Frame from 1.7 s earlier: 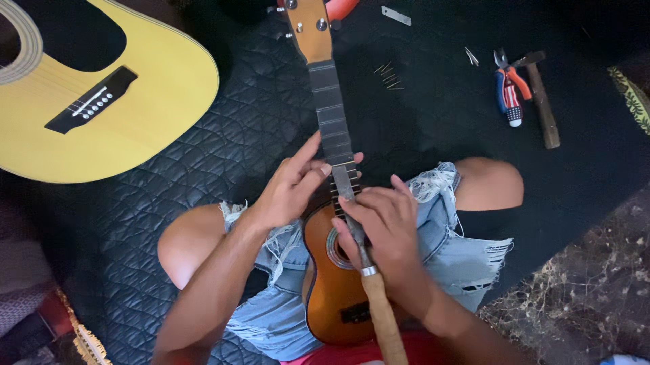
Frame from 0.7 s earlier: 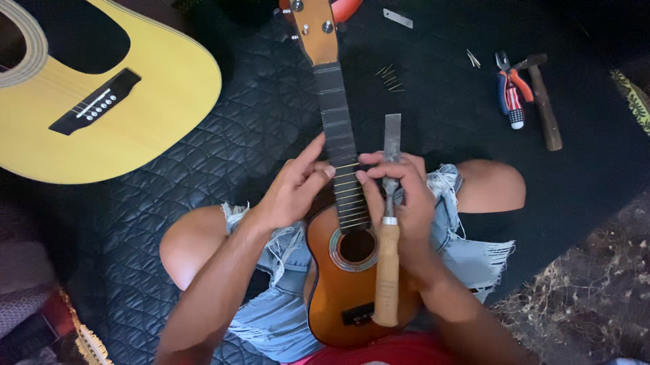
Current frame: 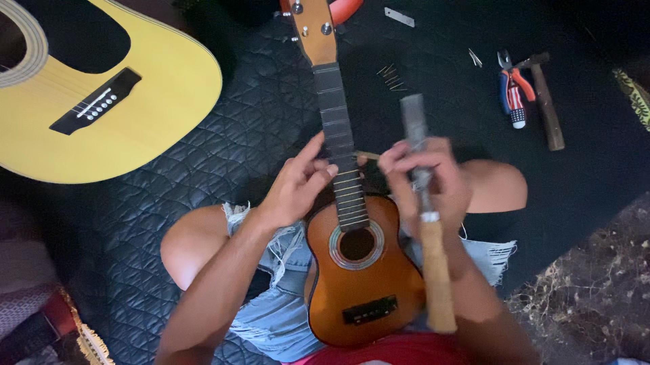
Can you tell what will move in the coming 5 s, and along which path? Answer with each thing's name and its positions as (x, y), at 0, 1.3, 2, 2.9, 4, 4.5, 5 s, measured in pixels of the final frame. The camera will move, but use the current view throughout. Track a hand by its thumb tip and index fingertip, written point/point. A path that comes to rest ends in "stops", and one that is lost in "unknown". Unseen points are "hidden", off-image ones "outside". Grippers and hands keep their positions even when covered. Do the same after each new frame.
chisel with wooden handle: (430, 216) (411, 113) (473, 121) (409, 274) (384, 273) stops
thin brass fret wire: (370, 155) (402, 92) (407, 95) stops
left hand: (341, 169)/(334, 130) (336, 161)/(344, 134) (339, 166)/(346, 132) (355, 177)/(341, 124) stops
right hand: (381, 159)/(393, 166) (415, 95)/(410, 90) (453, 72)/(459, 53) (369, 225)/(373, 201) (352, 230)/(359, 201) (350, 229)/(358, 200) (351, 223)/(349, 201)

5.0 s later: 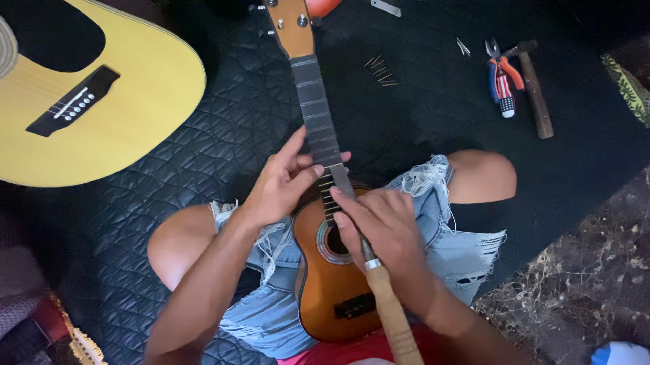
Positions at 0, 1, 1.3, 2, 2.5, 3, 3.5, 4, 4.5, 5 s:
chisel with wooden handle: (373, 264) (374, 272) (366, 269) (364, 270) (367, 275) (359, 274) (358, 272) (364, 277) (363, 278) (357, 276)
left hand: (336, 167)/(326, 115) (330, 169)/(328, 113) (331, 168)/(325, 113) (326, 169)/(327, 114) (326, 172)/(326, 115) (328, 171)/(325, 113) (326, 172)/(328, 112) (328, 172)/(330, 114) (319, 170)/(328, 124) (323, 171)/(322, 119)
right hand: (336, 216)/(333, 194) (341, 224)/(326, 199) (337, 226)/(323, 201) (336, 226)/(325, 200) (334, 226)/(320, 201) (331, 227)/(315, 201) (330, 228)/(317, 200) (333, 229)/(320, 202) (331, 231)/(321, 201) (323, 236)/(316, 208)

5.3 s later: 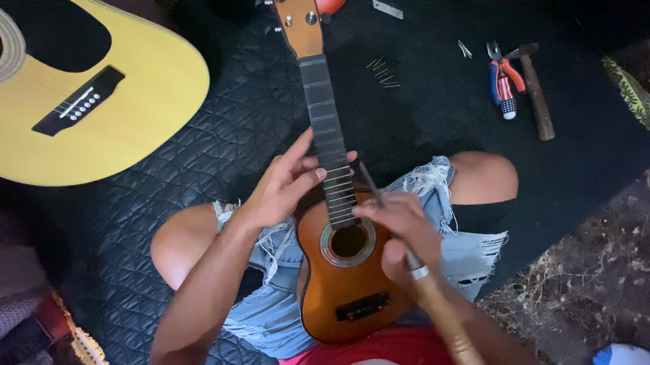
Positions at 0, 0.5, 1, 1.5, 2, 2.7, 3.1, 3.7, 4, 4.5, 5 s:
chisel with wooden handle: (418, 272) (388, 229) (398, 218) (415, 219) (465, 117) (422, 102) (404, 109) (412, 107) (477, 130) (442, 236) (399, 280)
thin brass fret wire: (338, 168) (336, 169) (334, 174) (341, 166) (415, 74) (399, 84) (399, 87) (395, 92) stops
left hand: (330, 172)/(331, 116) (328, 173)/(329, 116) (325, 175)/(325, 123) (328, 180)/(326, 122) (334, 169)/(329, 124) (327, 163)/(330, 128) (328, 163)/(329, 126) (327, 165)/(329, 125) (330, 168)/(332, 127) (329, 179)/(326, 118) (343, 181)/(328, 120)
right hand: (374, 263)/(351, 217) (351, 181)/(367, 185) (346, 172)/(367, 176) (356, 170)/(381, 172) (424, 72)/(443, 73) (401, 89)/(409, 81) (406, 89)/(407, 83) (414, 88)/(414, 83) (453, 77)/(454, 57) (401, 192)/(412, 166) (355, 232)/(363, 219)

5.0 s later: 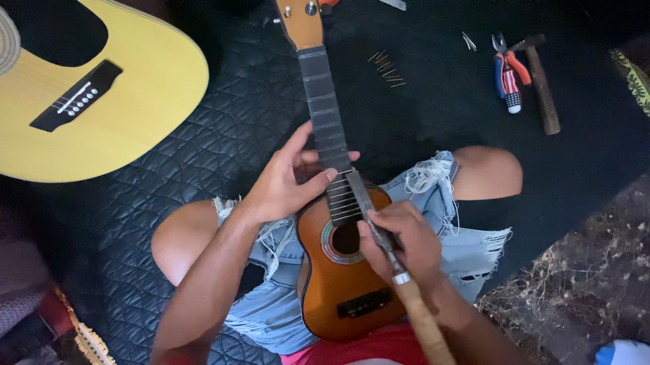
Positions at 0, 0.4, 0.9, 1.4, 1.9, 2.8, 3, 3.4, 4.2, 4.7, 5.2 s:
chisel with wooden handle: (401, 277) (390, 278) (377, 280) (375, 278) (452, 281) (393, 279) (390, 279) (386, 280) (384, 280) (383, 279) (371, 278)
left hand: (345, 176)/(330, 113) (342, 175)/(330, 113) (339, 174)/(326, 111) (336, 174)/(326, 110) (336, 175)/(332, 117) (332, 177)/(333, 121) (333, 175)/(335, 123) (333, 176)/(337, 125) (332, 174)/(336, 123) stops
right hand: (357, 228)/(364, 215) (349, 225)/(355, 216) (343, 226)/(350, 220) (334, 235)/(349, 220) (398, 232)/(388, 216) (353, 229)/(359, 204) (351, 226)/(357, 203) (349, 224)/(355, 203) (348, 225)/(352, 205) (347, 227)/(350, 204) (343, 227)/(344, 206)

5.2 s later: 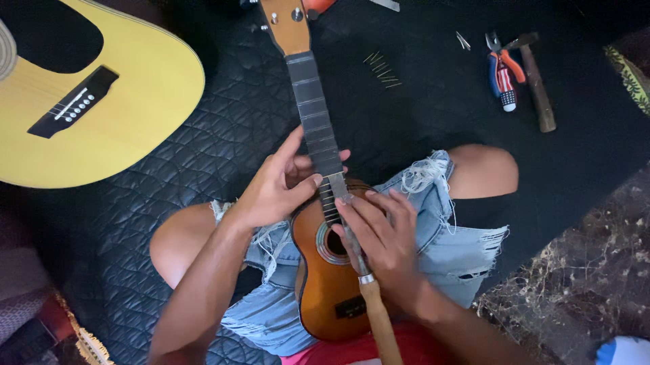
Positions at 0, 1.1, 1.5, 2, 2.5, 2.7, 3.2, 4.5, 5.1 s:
chisel with wooden handle: (367, 278) (367, 279) (370, 280) (365, 276) (367, 279) (371, 281) (366, 285) (376, 282) (407, 278)
left hand: (323, 177)/(326, 126) (324, 177)/(326, 122) (324, 177)/(327, 123) (325, 176)/(319, 112) (331, 178)/(321, 113) (332, 179)/(323, 112) (323, 179)/(324, 122) (328, 180)/(319, 113) (328, 178)/(319, 110)
right hand: (339, 227)/(339, 206) (333, 234)/(340, 203) (334, 233)/(337, 202) (333, 232)/(333, 202) (332, 233)/(333, 202) (333, 235)/(335, 203) (333, 237)/(331, 207) (342, 231)/(341, 203) (362, 250)/(362, 207)

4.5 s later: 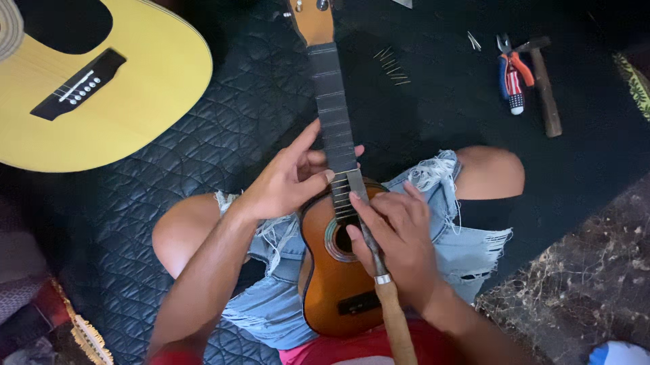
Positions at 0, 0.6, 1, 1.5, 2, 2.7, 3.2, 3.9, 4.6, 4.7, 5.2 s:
chisel with wooden handle: (383, 279) (415, 275) (398, 233) (393, 278) (370, 279) (370, 272) (399, 226) (402, 224) (473, 107) (464, 91) (426, 103)
thin brass fret wire: (345, 171) (344, 169) (345, 169) (343, 170) (342, 171) (343, 169) (344, 170) (342, 175) (434, 62) (430, 59) (406, 89)
left hand: (339, 175)/(332, 106) (338, 173)/(332, 103) (341, 174)/(333, 105) (341, 174)/(333, 107) (331, 175)/(334, 114) (330, 175)/(336, 116) (337, 176)/(331, 108) (334, 178)/(328, 118) (336, 166)/(342, 116) stops
right hand: (350, 226)/(350, 198) (370, 247)/(371, 203) (366, 190)/(371, 177) (355, 231)/(345, 209) (336, 237)/(332, 208) (339, 240)/(332, 216) (366, 181)/(368, 174) (356, 180)/(358, 178) (448, 59)/(453, 55) (439, 57)/(442, 54) (412, 84)/(413, 79)

